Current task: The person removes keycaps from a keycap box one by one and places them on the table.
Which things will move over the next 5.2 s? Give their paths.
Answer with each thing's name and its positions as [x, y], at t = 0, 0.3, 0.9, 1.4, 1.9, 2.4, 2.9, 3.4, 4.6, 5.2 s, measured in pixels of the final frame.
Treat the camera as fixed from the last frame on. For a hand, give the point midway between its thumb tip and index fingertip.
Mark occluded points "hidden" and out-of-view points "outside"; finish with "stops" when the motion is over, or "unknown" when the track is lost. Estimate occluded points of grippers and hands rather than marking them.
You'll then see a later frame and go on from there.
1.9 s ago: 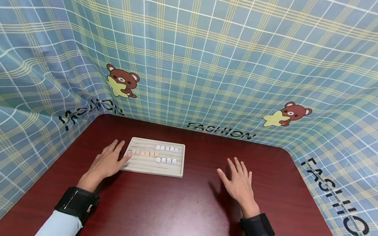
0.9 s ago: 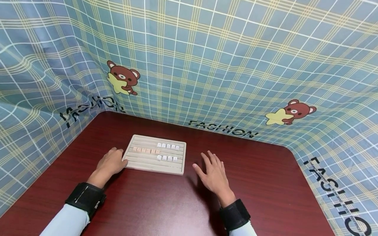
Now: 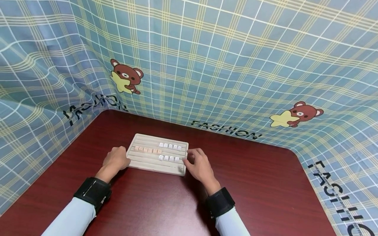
white keycap: [177, 159] [177, 159] [177, 159] [176, 159] [176, 159] [176, 159] [177, 159] [180, 157] [199, 161] [198, 161]
right hand: [185, 156] [178, 156] [176, 160] [176, 160] [176, 161] [176, 161] [176, 161] [179, 159] [199, 163] [199, 163]

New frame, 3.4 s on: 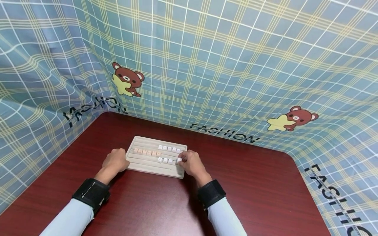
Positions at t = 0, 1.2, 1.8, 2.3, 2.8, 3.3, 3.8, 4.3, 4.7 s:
white keycap: [179, 159] [197, 163] stops
right hand: [179, 161] [198, 166] [198, 165] [198, 166] [195, 164] [185, 159] [175, 159] [171, 161] [170, 162]

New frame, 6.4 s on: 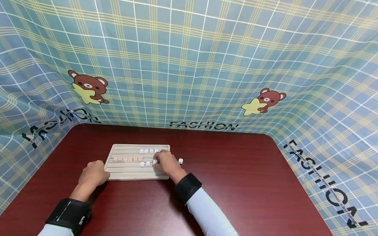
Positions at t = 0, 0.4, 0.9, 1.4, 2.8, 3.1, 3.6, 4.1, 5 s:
white keycap: [155, 162] [164, 158] [182, 156] [188, 159] hidden hidden [188, 163] stops
right hand: [155, 164] [164, 160] [182, 158] [188, 160] [180, 160] [170, 160] [149, 164] [146, 164] [151, 162]

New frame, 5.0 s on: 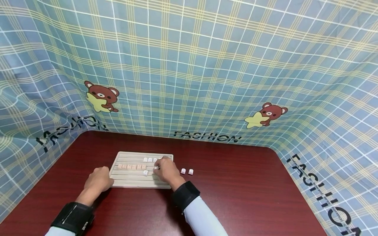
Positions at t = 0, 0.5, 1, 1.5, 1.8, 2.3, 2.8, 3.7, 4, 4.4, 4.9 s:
white keycap: [156, 168] [181, 161] [187, 164] stops
right hand: [155, 170] [179, 163] [186, 166] [187, 167] [187, 167] [182, 164] [164, 165] [145, 174] [146, 174] [146, 174] [149, 172]

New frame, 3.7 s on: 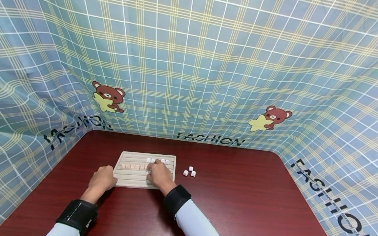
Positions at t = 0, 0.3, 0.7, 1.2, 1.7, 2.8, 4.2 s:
white keycap: [148, 173] [149, 173] [150, 173] [152, 171] [163, 168] [180, 169] hidden
right hand: [148, 174] [149, 175] [149, 175] [152, 173] [163, 169] [181, 170] [175, 166]

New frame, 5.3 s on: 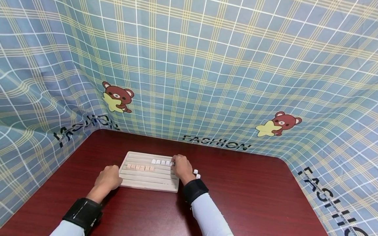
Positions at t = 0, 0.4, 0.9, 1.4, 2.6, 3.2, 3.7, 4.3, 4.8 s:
white keycap: [172, 164] [173, 164] [173, 163] [185, 163] [201, 169] stops
right hand: [172, 165] [172, 165] [174, 164] [186, 164] [203, 171] [202, 171] [198, 167] [175, 162] [168, 164]

